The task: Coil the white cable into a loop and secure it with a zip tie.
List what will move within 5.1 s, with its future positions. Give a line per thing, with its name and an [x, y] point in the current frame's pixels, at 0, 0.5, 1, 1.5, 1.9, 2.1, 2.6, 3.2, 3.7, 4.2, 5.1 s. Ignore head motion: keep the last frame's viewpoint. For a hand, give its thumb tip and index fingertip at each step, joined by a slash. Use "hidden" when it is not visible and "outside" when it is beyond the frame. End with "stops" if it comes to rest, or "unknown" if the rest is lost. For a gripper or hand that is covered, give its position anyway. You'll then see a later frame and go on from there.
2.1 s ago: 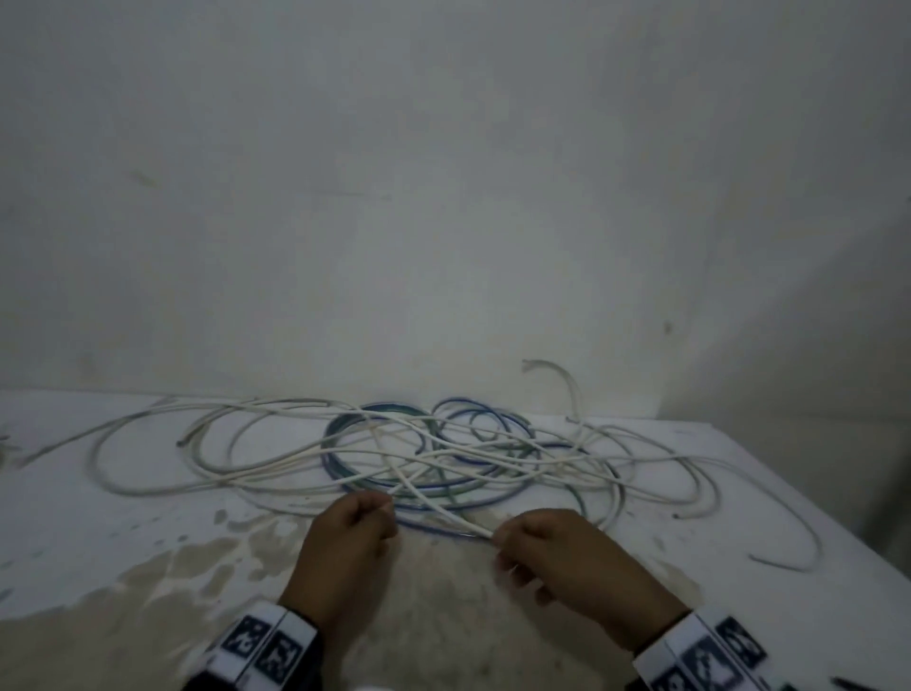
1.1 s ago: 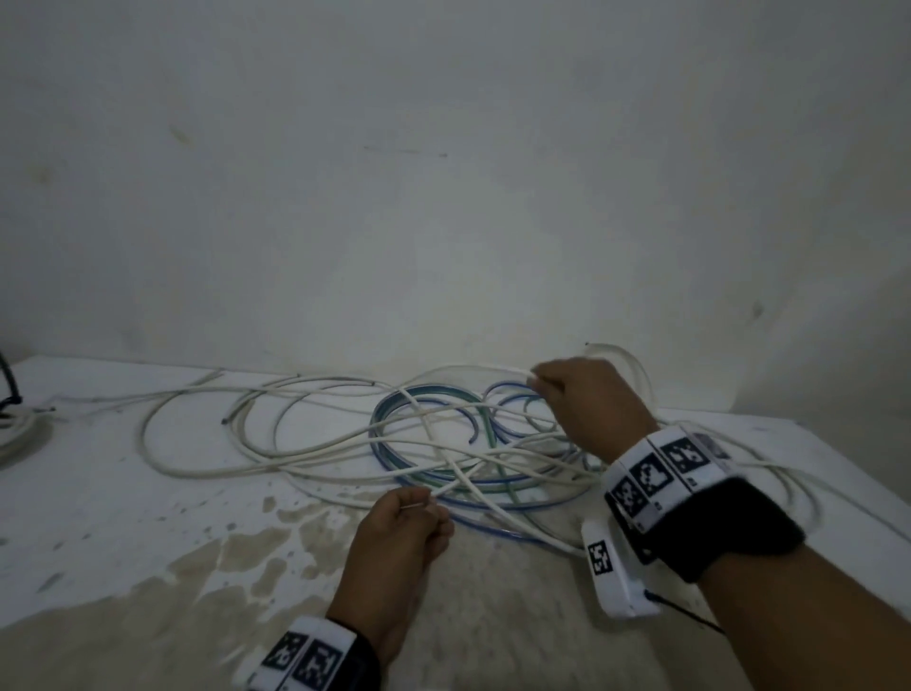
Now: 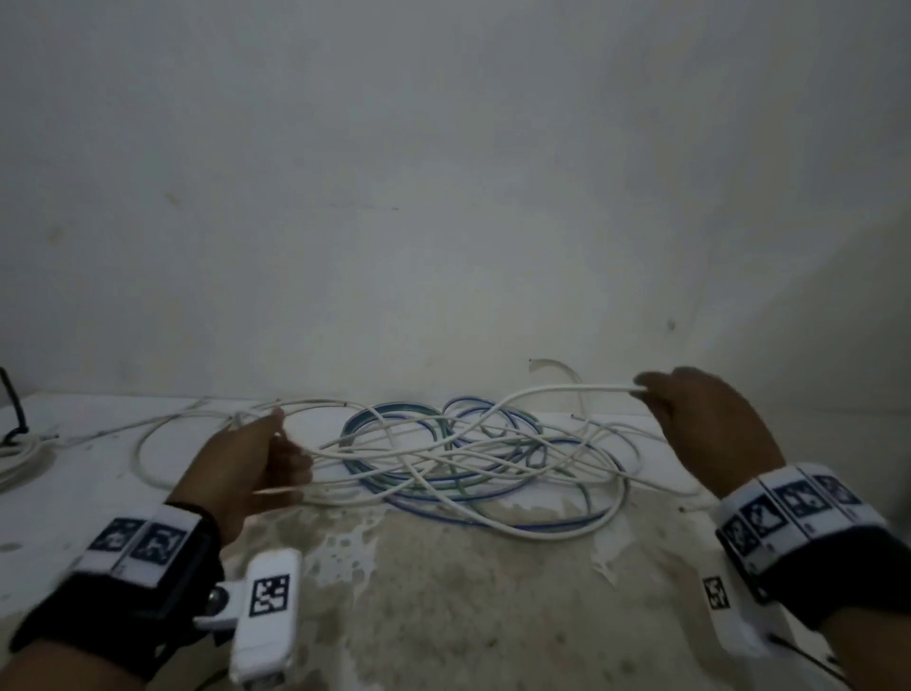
white cable: [477, 420] [436, 385] [394, 318] [416, 322] [429, 359] [415, 350] [467, 375] [521, 431] [512, 363] [550, 350] [606, 458]
left hand: [284, 409]/[300, 444] [448, 395]/[444, 374] [293, 331]/[312, 355] [362, 372]/[390, 373] [366, 389]/[380, 385] [372, 374]/[391, 368] [430, 414]/[466, 405] [504, 473]/[526, 458] [517, 483]/[508, 493] [539, 495]/[511, 521] [463, 400]/[470, 405]
right hand: [644, 403]/[647, 399] [493, 379]/[473, 378] [540, 427]/[571, 462] [553, 409]/[545, 406] [504, 454]/[493, 411] [515, 436]/[526, 489] [515, 413]/[494, 448] [511, 420]/[493, 415] [550, 389]/[514, 397] [596, 368]/[565, 380] [709, 348]/[685, 378]

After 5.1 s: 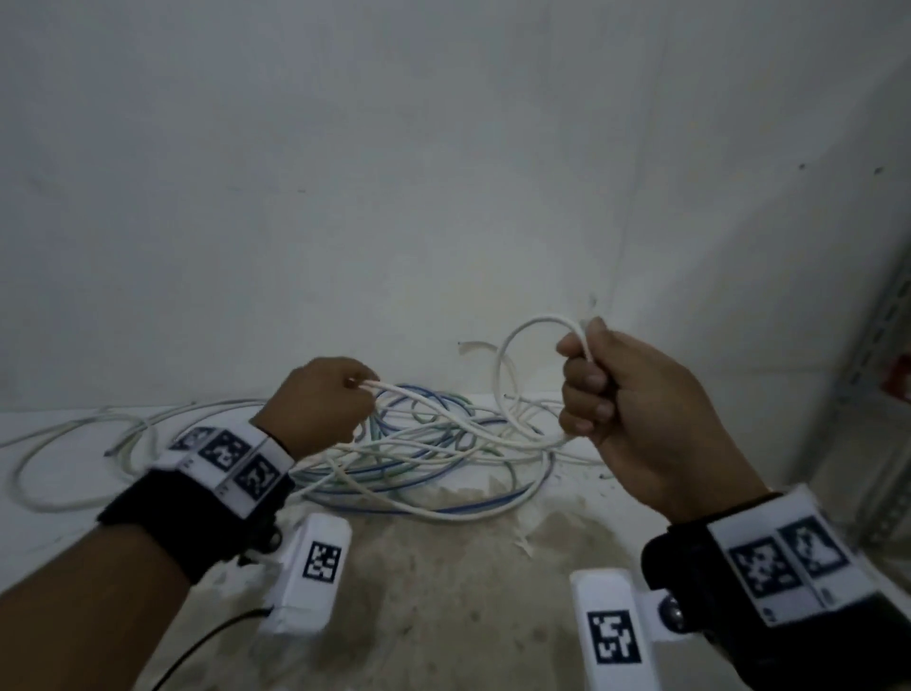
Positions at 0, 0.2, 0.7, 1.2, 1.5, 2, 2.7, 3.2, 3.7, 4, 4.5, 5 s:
white cable: [505, 435] [453, 438] [434, 422] [420, 375] [419, 418] [465, 375] [424, 476] [399, 523] [390, 518] [365, 544] [357, 348] [268, 322]
left hand: [370, 387]/[379, 392] [380, 348]/[352, 336] [376, 370]/[363, 379] [375, 393]/[397, 391] [408, 423]/[429, 415] [424, 433]/[431, 449] [394, 378]/[409, 398] [389, 361]/[411, 420] [367, 381]/[341, 407] [371, 390]/[390, 449] [244, 287]/[249, 312] [166, 253]/[172, 278]
right hand: [589, 318]/[565, 349] [500, 384]/[513, 399] [468, 375]/[479, 424] [454, 405]/[429, 420] [442, 395]/[412, 406] [509, 297]/[487, 295] [458, 361]/[450, 380] [401, 399]/[397, 424] [412, 412]/[393, 384] [377, 418]/[347, 420] [399, 408]/[402, 443] [469, 373]/[454, 376]

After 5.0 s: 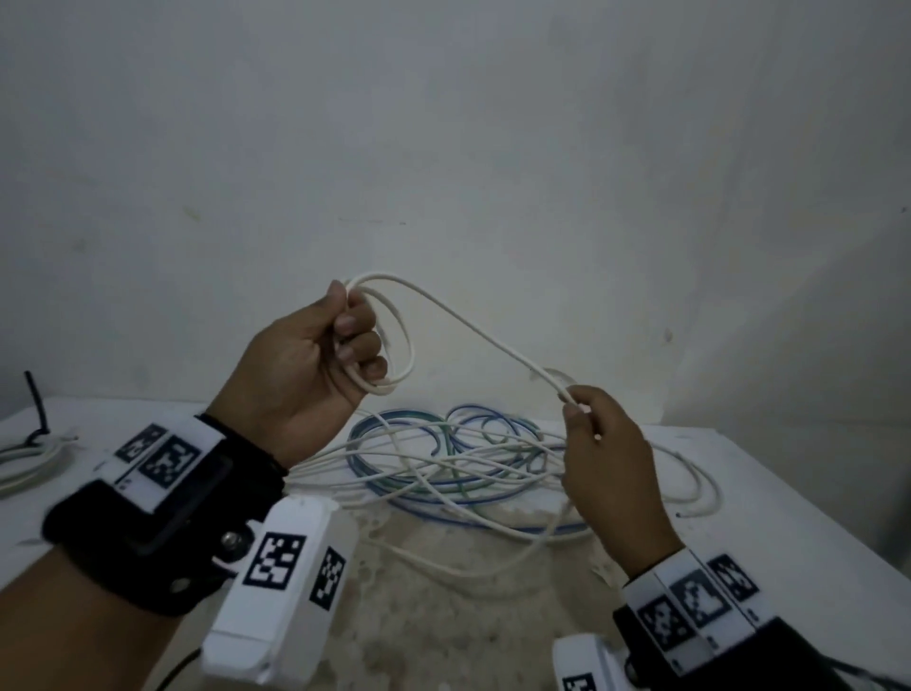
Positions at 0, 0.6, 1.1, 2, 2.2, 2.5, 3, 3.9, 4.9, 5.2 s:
white cable: [407, 342] [395, 411] [424, 441] [472, 446] [462, 447] [455, 450] [347, 337] [403, 450] [474, 519] [455, 460]
left hand: [341, 281]/[349, 302] [412, 348]/[415, 378] [430, 404]/[429, 443] [453, 385]/[491, 405] [446, 386]/[461, 406] [438, 381]/[448, 408] [293, 283]/[313, 296] [411, 389]/[436, 427] [466, 416]/[465, 466] [414, 386]/[427, 430]
right hand: [571, 399]/[555, 401] [497, 487]/[484, 515] [495, 411]/[496, 434] [492, 366]/[494, 414] [501, 384]/[469, 391] [508, 392]/[503, 408] [586, 408]/[591, 426] [441, 455]/[441, 454] [453, 426]/[449, 440] [476, 419]/[464, 422]

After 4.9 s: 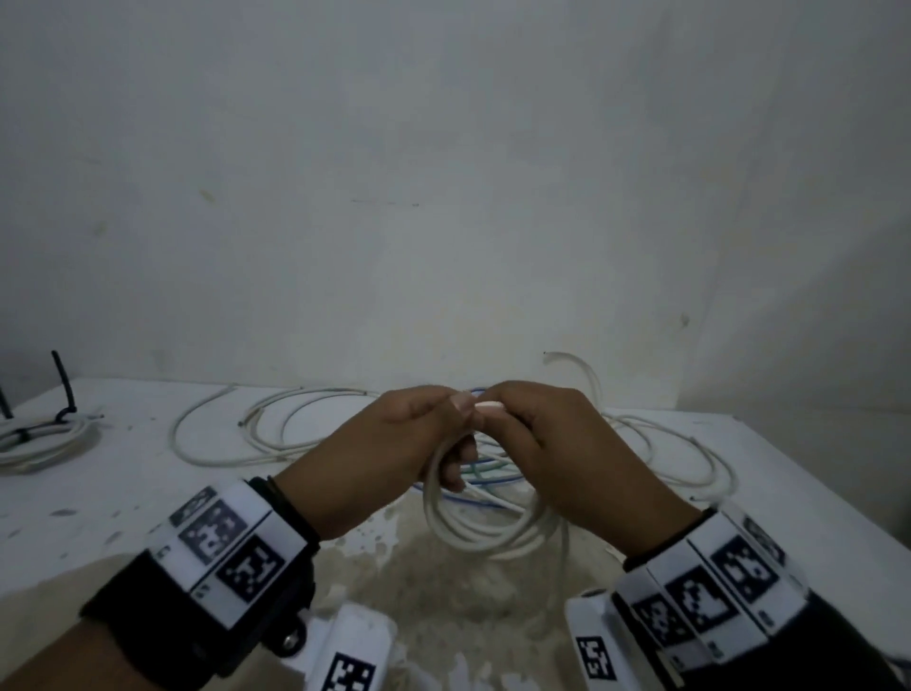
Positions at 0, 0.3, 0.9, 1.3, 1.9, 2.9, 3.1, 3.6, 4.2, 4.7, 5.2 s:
white cable: [491, 492] [472, 435] [498, 440] [493, 468] [518, 505] [594, 558] [616, 599] [612, 633] [617, 615] [609, 615] [584, 582]
left hand: [483, 390]/[482, 440] [431, 362]/[444, 406] [434, 421]/[467, 423] [465, 376]/[468, 428] [484, 412]/[502, 441] [579, 465]/[602, 477] [594, 501]/[613, 527] [599, 524]/[612, 535] [579, 528]/[571, 550] [572, 529]/[576, 547] [538, 512]/[547, 523]
right hand: [471, 401]/[466, 416] [493, 394]/[481, 398] [521, 399]/[497, 408] [503, 411]/[482, 410] [538, 442]/[510, 445] [603, 472]/[607, 486] [615, 503]/[626, 528] [600, 514]/[611, 515] [900, 690]/outside outside [799, 546]/[840, 576]

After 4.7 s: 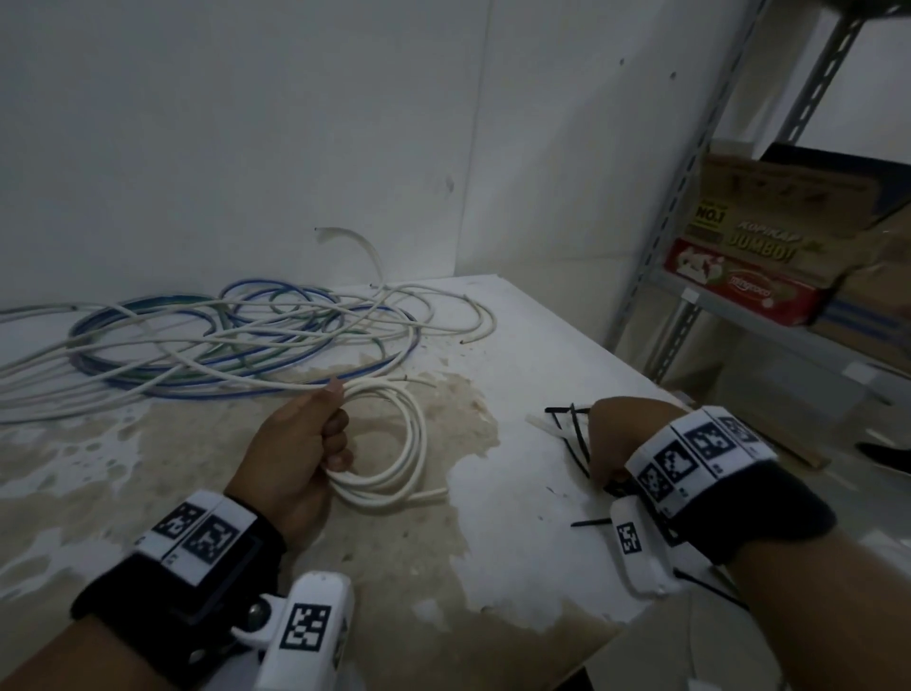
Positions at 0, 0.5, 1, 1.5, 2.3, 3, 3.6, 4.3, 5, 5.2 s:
white cable: [379, 445] [356, 427] [271, 390] [272, 393] [278, 414] [289, 446] [288, 449] [304, 440] stops
black zip tie: hidden [506, 319] [300, 312] [291, 387] [275, 375] [261, 380] [271, 377] [299, 384] [310, 386] [313, 386]
left hand: [338, 383]/[339, 396] [305, 378]/[310, 384] [200, 356]/[229, 343] [209, 355]/[227, 339] [256, 360]/[258, 367] [249, 365]/[270, 355] [267, 355]/[275, 343] [278, 354]/[285, 328] [286, 359]/[304, 344] [289, 359]/[305, 341]
right hand: [593, 472]/[604, 461] [509, 339]/[536, 354] [328, 333]/[335, 363] [309, 396]/[312, 424] [298, 390]/[280, 396] [280, 394]/[262, 394] [274, 369]/[279, 373] [315, 340]/[308, 323] [310, 335]/[300, 322] [309, 340]/[298, 326]

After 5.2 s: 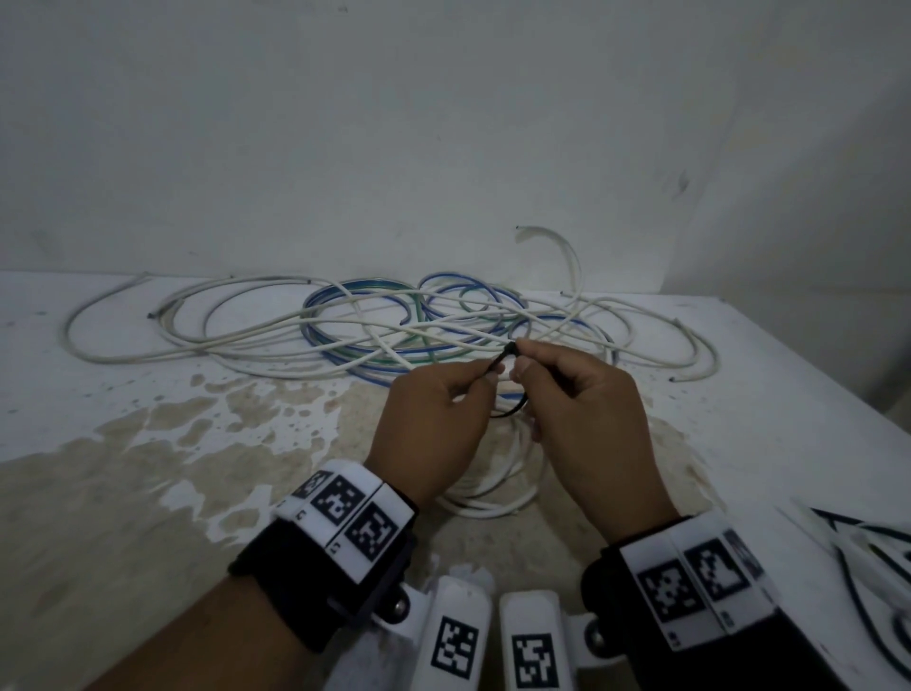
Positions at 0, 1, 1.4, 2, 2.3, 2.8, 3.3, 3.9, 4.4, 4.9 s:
white cable: [495, 470] [508, 468] [509, 468] [520, 466] [514, 464] [514, 467] [514, 467] [526, 461] [512, 478] [508, 478]
black zip tie: [508, 407] [518, 403] [518, 402] [529, 377] [521, 375] [526, 382] [521, 370] [535, 364] [530, 361] [526, 368]
left hand: [487, 371]/[506, 353] [504, 372]/[525, 362] [502, 375]/[522, 378] [514, 376]/[536, 379] [511, 374]/[533, 380] [511, 356]/[525, 359] [525, 367]/[524, 366] [505, 378]/[509, 389] [520, 380]/[527, 374] [515, 374]/[518, 370]
right hand: [516, 356]/[506, 337] [522, 359]/[518, 343] [509, 370]/[509, 375] [527, 360]/[525, 375] [524, 361]/[519, 365] [527, 358]/[514, 364] [529, 353]/[512, 369] [537, 356]/[533, 364] [520, 366]/[509, 368] [523, 369]/[507, 366]

